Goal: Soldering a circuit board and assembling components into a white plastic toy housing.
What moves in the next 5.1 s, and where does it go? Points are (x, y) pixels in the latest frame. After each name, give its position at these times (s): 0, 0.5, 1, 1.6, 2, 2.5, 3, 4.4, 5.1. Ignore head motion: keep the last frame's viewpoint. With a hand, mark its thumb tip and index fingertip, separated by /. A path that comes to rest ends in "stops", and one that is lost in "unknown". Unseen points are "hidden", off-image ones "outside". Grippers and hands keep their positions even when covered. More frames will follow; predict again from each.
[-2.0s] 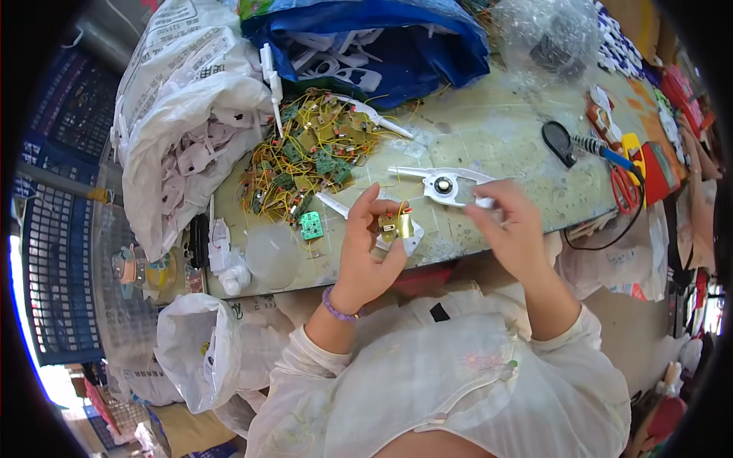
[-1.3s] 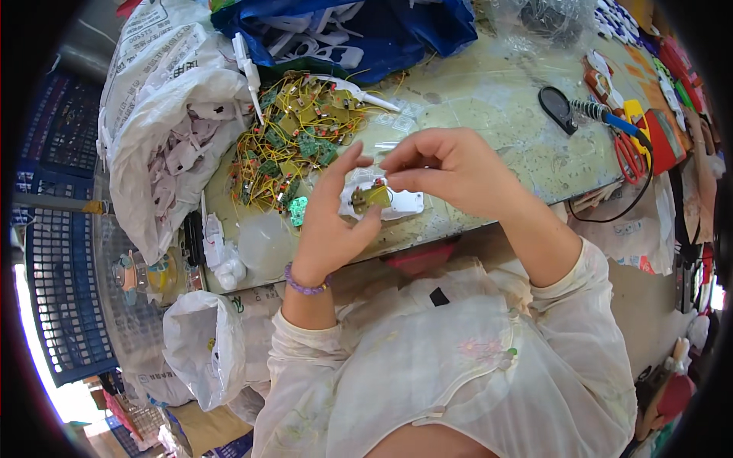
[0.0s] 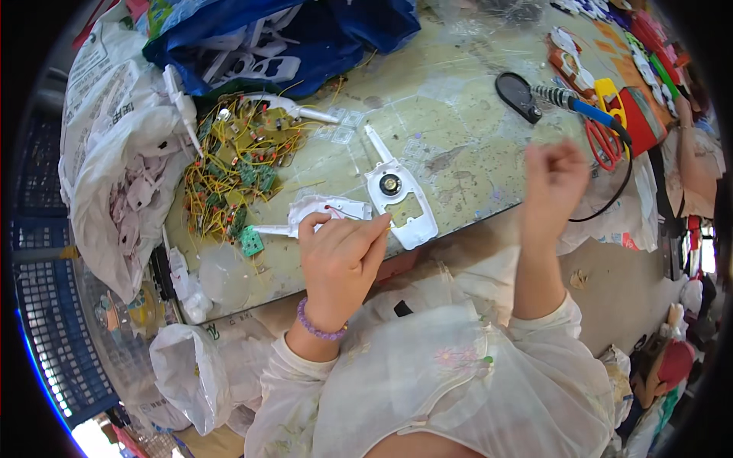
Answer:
blue and black soldering iron: (572, 103) (577, 102) (517, 213) (462, 198) (455, 193) (449, 188) (443, 195) (484, 186) (475, 187)
left hand: (381, 232)/(384, 222) (389, 220)/(390, 213) (388, 211)/(387, 207) (393, 215)/(389, 209) (391, 213)/(392, 212) (393, 216)/(390, 205) (393, 213)/(390, 204) (392, 234)/(391, 208) (387, 209)/(383, 205)
right hand: (529, 143)/(560, 134) (587, 94)/(590, 99) (557, 266)/(559, 237) (503, 244)/(503, 219) (499, 240)/(499, 216) (480, 234)/(486, 219) (476, 240)/(480, 224) (524, 229)/(523, 211) (504, 233)/(512, 215)

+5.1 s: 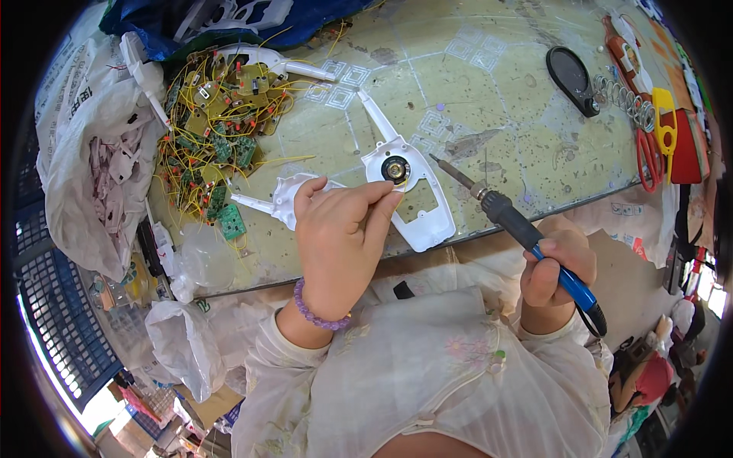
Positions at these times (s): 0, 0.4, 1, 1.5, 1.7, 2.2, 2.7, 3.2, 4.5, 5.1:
white toy housing half with speaker: (404, 182) (404, 182) (404, 182) (404, 182) (404, 182) (404, 182) (404, 182) (404, 182) (422, 144) (388, 175)
small tan-backed circuit board with wires: hidden hidden hidden hidden hidden hidden hidden hidden (425, 204) (354, 203)
blue and black soldering iron: (515, 224) (513, 225) (496, 220) (489, 218) (487, 218) (485, 215) (492, 222) (620, 198) (660, 143) (660, 143)
left hand: (391, 198)/(387, 193) (391, 193)/(385, 189) (394, 184)/(389, 182) (395, 183)/(390, 183) (398, 183)/(390, 183) (398, 181)/(392, 186) (395, 185)/(388, 183) (399, 181)/(391, 179) (334, 236)/(326, 192) (352, 226)/(340, 205)
right hand: (531, 264)/(546, 244) (527, 265)/(542, 244) (508, 267)/(520, 249) (505, 266)/(519, 247) (508, 266)/(520, 245) (514, 261)/(521, 240) (512, 259)/(522, 245) (636, 252)/(642, 233) (461, 137)/(463, 128) (439, 160)/(421, 155)

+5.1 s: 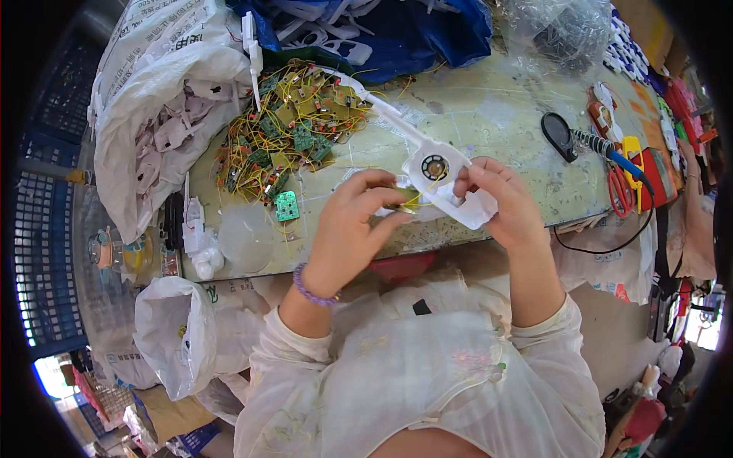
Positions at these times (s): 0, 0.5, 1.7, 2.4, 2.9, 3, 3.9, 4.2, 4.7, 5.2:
white toy housing half with speaker: (442, 176) (423, 178) (146, 334) hidden hidden hidden hidden hidden hidden hidden
white toy housing half with battery box: (403, 208) (418, 197) (150, 338) hidden hidden hidden hidden hidden hidden hidden
white toy housing half with battery box: hidden hidden hidden hidden hidden (168, 144) (404, 215) (406, 208) (397, 210) (394, 215)
small green circuit board with wires: hidden hidden hidden hidden hidden hidden (458, 138) (469, 162) (471, 162) (446, 192)
left hand: (402, 219)/(399, 200) (368, 204)/(381, 184) (158, 357)/(144, 333) (172, 194)/(174, 182) (178, 136)/(176, 132) (160, 139)/(156, 134) (344, 231)/(348, 221) (436, 244)/(446, 232) (422, 232)/(427, 220) (426, 221)/(425, 214)
right hand: (474, 173)/(460, 172) (443, 209)/(448, 192) outside (378, 441)/(344, 448) (384, 283)/(374, 276) (381, 219)/(382, 210) (473, 130)/(465, 120) (483, 161)/(478, 148) (490, 165)/(490, 143) (456, 180)/(448, 168)

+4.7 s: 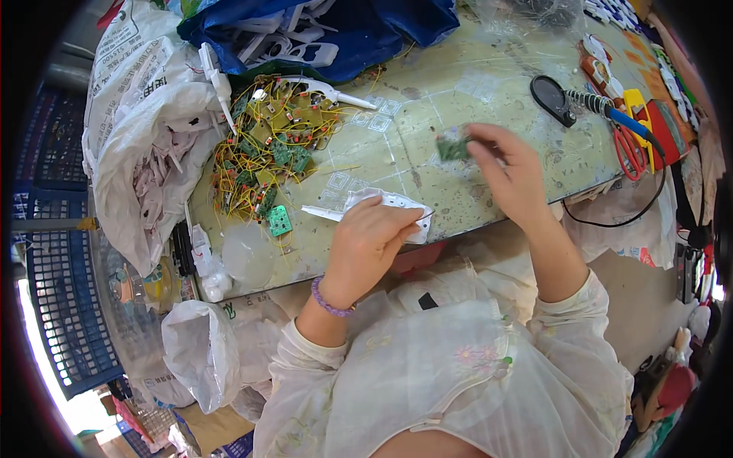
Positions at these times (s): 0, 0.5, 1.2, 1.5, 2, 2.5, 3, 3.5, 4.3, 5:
blue and black soldering iron: (608, 111) (608, 111) (608, 111) (608, 108) (650, 165) (611, 185) (593, 190) (581, 202) (542, 210) (539, 208)
white toy housing half with battery box: (384, 210) (381, 215) (390, 212) (397, 218) (404, 221) (395, 224) (404, 220) (381, 250) (393, 225) (405, 226)
small green circuit board with wires: (452, 147) (434, 181) stops
left hand: (413, 228)/(416, 216) (414, 216)/(412, 209) (422, 217)/(421, 210) (421, 208)/(419, 202) (419, 202)/(418, 197) (394, 199)/(398, 196) (390, 201)/(394, 196) (407, 247)/(405, 242) (374, 208)/(373, 202) (413, 208)/(414, 200)
right hand: (476, 146)/(472, 122) (444, 166)/(434, 155) (556, 159)/(563, 147) (603, 114)/(631, 118) (690, 188)/(681, 187) (641, 215)/(640, 199) (618, 219)/(623, 204) (605, 226)/(610, 211) (553, 235)/(563, 220) (552, 234)/(563, 218)

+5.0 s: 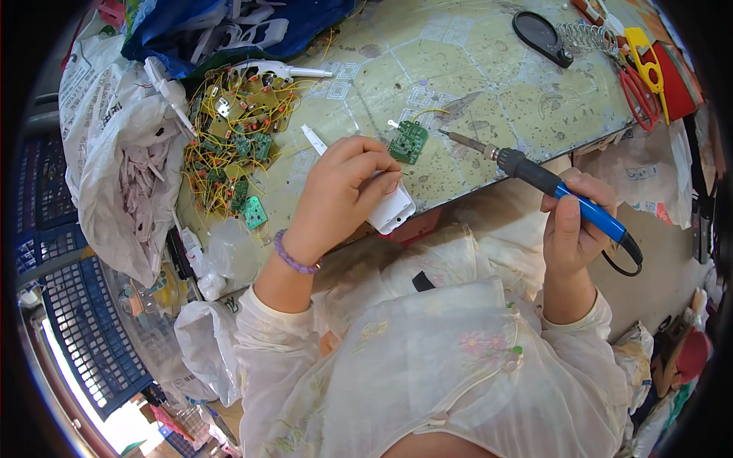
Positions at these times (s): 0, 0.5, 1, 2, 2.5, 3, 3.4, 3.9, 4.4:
blue and black soldering iron: (533, 173) (514, 206) (498, 215) (488, 214) stops
white toy housing half with battery box: (379, 200) (387, 205) (398, 205) stops
left hand: (389, 177)/(389, 169) (394, 166)/(391, 159) stops
right hand: (557, 200)/(570, 180) (535, 232)/(552, 214) (513, 248)/(529, 231) (499, 244)/(516, 231) (497, 242)/(513, 231) stops

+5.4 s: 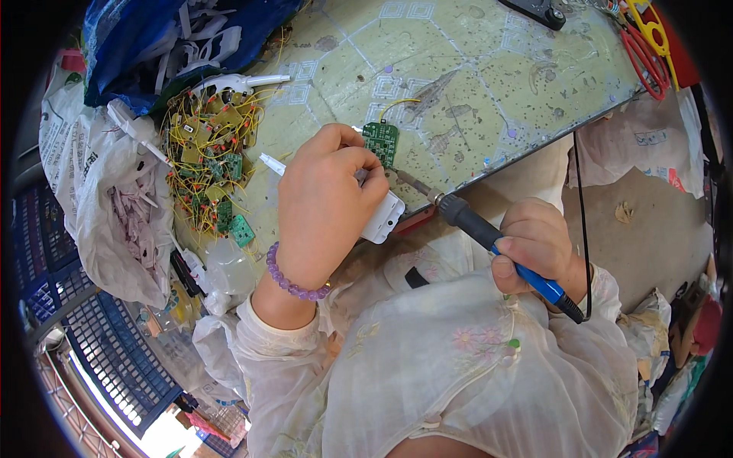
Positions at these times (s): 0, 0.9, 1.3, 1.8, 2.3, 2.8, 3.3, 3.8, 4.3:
blue and black soldering iron: (472, 224) (472, 225) (470, 225) (466, 231) (485, 224) (522, 206) (530, 198) (531, 193) (531, 190)
white toy housing half with battery box: (377, 213) (377, 213) (377, 213) (377, 213) (377, 213) (377, 213) (377, 213) (377, 213) (361, 207)
small green circuit board with wires: (380, 143) (380, 143) (380, 143) (380, 143) (381, 145) (374, 158) stops
left hand: (371, 171)/(367, 163) (372, 171)/(365, 164) (373, 171)/(366, 166) (372, 171)/(368, 168) (373, 171)/(364, 163) (338, 140)/(325, 146) (342, 160)/(325, 164) (336, 154)/(324, 149) (364, 219)/(358, 209)
right hand: (484, 253)/(501, 243) (484, 255)/(501, 244) (484, 253)/(499, 244) (479, 259)/(493, 256) (496, 259)/(513, 253) (540, 255)/(553, 230) (546, 241)/(566, 224) (547, 240)/(569, 219) (554, 234)/(572, 213)

